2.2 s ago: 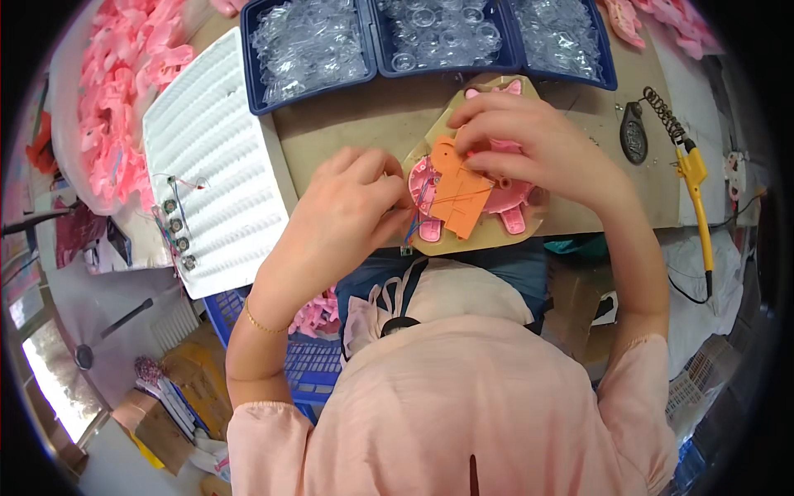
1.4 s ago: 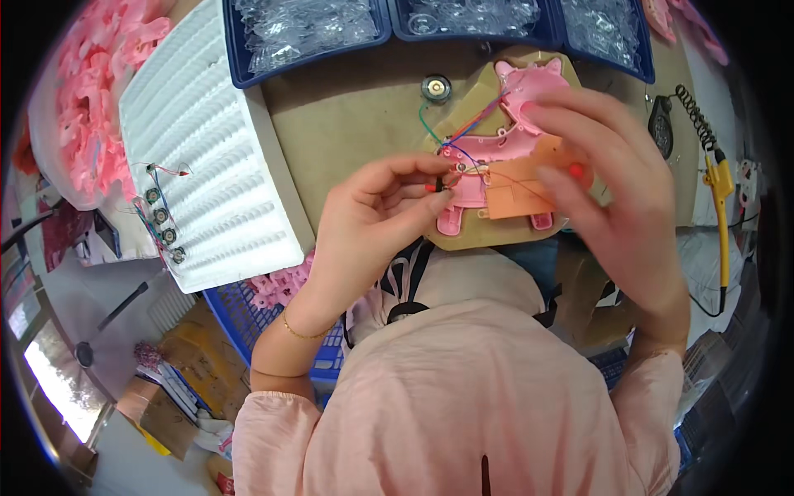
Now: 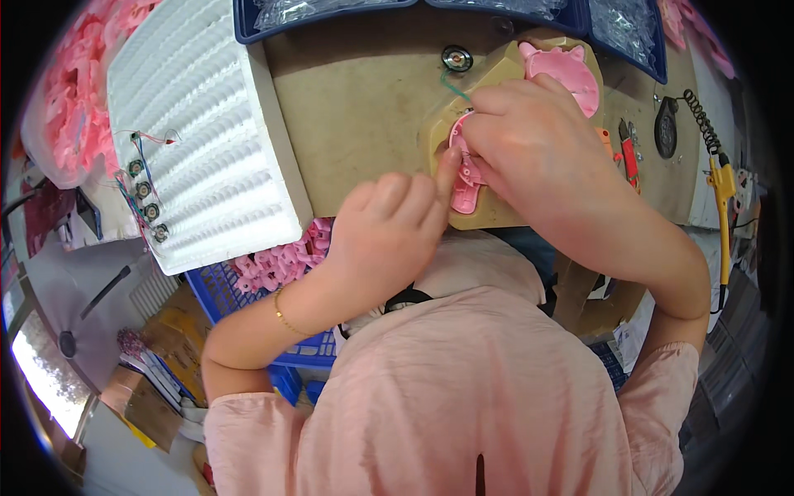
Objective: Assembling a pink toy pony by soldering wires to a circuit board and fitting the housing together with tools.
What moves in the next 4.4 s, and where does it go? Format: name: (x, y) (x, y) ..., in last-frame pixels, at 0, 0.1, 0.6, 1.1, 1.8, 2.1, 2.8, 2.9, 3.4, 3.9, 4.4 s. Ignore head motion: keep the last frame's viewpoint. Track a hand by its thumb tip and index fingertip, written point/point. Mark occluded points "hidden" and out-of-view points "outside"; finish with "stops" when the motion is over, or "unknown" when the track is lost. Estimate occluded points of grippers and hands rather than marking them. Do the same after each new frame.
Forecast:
orange plastic gearbox: (604, 144) (604, 144) (555, 165) (525, 216) (513, 214) stops
wire harness with circuit board and LEDs: (466, 144) (469, 145) (494, 118) (517, 99) (483, 117) (526, 122) (524, 108) (524, 109) (521, 110) (521, 110) (529, 92)
left hand: (424, 212)/(448, 162) (425, 218)/(454, 160) (440, 157)/(453, 125) (518, 104)/(511, 97) (486, 63)/(490, 63) (522, 135)/(535, 94) (512, 112)/(509, 98) (512, 116)/(508, 103) (514, 118)/(504, 112) (524, 118)/(516, 108) (527, 105)/(511, 93)
right hand: (484, 164)/(489, 156) (485, 167)/(489, 158) (599, 137)/(597, 127) (554, 252)/(568, 240) (579, 197)/(582, 184) (591, 189)/(586, 168) (522, 156)/(519, 140) (522, 156)/(520, 141) (526, 151)/(523, 139) (529, 147)/(524, 138) (520, 249)/(546, 192)

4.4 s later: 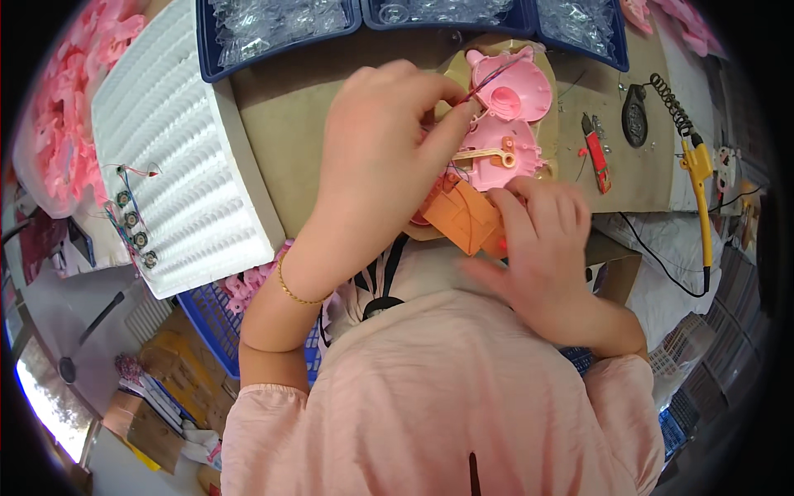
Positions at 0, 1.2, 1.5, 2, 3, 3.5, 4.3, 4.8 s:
orange plastic gearbox: (464, 215) (466, 162) (492, 157) (485, 165) stops
wire harness with circuit board and LEDs: (471, 99) (421, 104) (421, 104) (421, 104) (471, 118) (443, 133) (456, 130) (452, 127)
small round speaker: (396, 84) (396, 84) (396, 84) (396, 84) hidden hidden (496, 104) (498, 100)
left hand: (465, 114)/(451, 104) (397, 213)/(410, 172) (462, 192)/(473, 145) (453, 192)/(458, 157) (458, 144)/(449, 123) (446, 147)/(429, 130) (443, 147)/(434, 134) (438, 143)/(428, 130)
right hand: (481, 253)/(499, 195) (521, 193)/(519, 129) (513, 188)/(521, 135) (474, 94)/(466, 64) (490, 83)/(479, 62) (521, 118)/(508, 89) (505, 110)/(506, 95) (520, 118)/(523, 107)

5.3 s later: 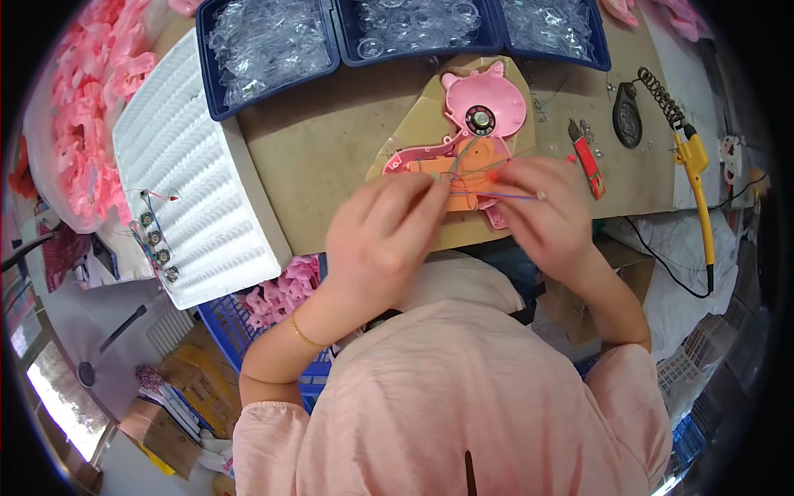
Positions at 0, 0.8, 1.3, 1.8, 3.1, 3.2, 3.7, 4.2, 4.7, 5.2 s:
wire harness with circuit board and LEDs: (457, 182) (504, 200) (506, 202) (433, 165) (438, 173) (441, 173) (447, 174) (438, 176) stops
left hand: (432, 209)/(440, 187) (475, 217)/(489, 193) (489, 213)/(484, 205) (489, 216)/(492, 193) (453, 242)/(463, 206) (456, 243)/(467, 207) (464, 246)/(472, 211) (458, 261)/(470, 222) (165, 4)/outside (156, 7)/(128, 5)
right hand: (502, 208)/(496, 187) (540, 204)/(541, 203) (533, 212)/(538, 211) (539, 211)/(547, 203) (520, 180)/(520, 165) (524, 186)/(525, 175) (528, 183)/(534, 172) (406, 90)/(392, 74) (396, 63)/(390, 35) (580, 189)/(589, 141)

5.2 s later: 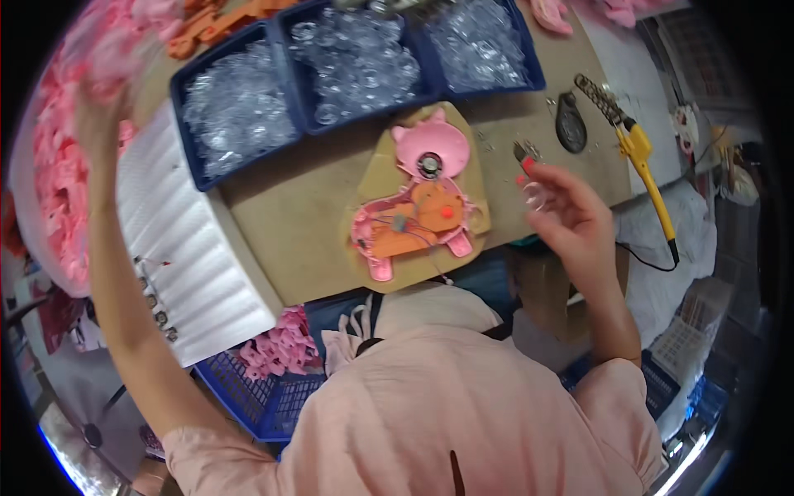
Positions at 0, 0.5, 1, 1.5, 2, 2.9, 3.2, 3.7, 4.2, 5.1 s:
wire harness with circuit board and LEDs: (401, 223) (401, 223) (401, 223) (402, 231) (410, 253) (400, 249) (404, 238) (411, 220) (410, 218) hidden
clear plastic ring: (536, 196) (474, 224) (474, 225) (474, 225) (474, 225) (474, 225) (474, 225) hidden hidden hidden
pink pony shell half with blue lever: (105, 50) (207, 250) (248, 230) (344, 216) (371, 219) (383, 222) (419, 219) (449, 200) (450, 202) (417, 214)
left hand: (123, 78)/(96, 74) (190, 291)/(194, 223) (230, 257)/(252, 218) (356, 253)/(344, 224) (386, 261)/(370, 237) (400, 263)/(374, 230) (383, 269)/(387, 213) (398, 265)/(392, 236) (416, 284)/(432, 244) (379, 315)/(382, 287)
right hand: (528, 217)/(532, 171) (475, 245)/(479, 216) (460, 281)/(440, 281) (432, 277)/(434, 266) (423, 256)/(419, 250) (411, 256)/(418, 252) (521, 189)/(510, 163) (445, 233)/(411, 187) (439, 227)/(413, 189) (458, 246)/(390, 205)

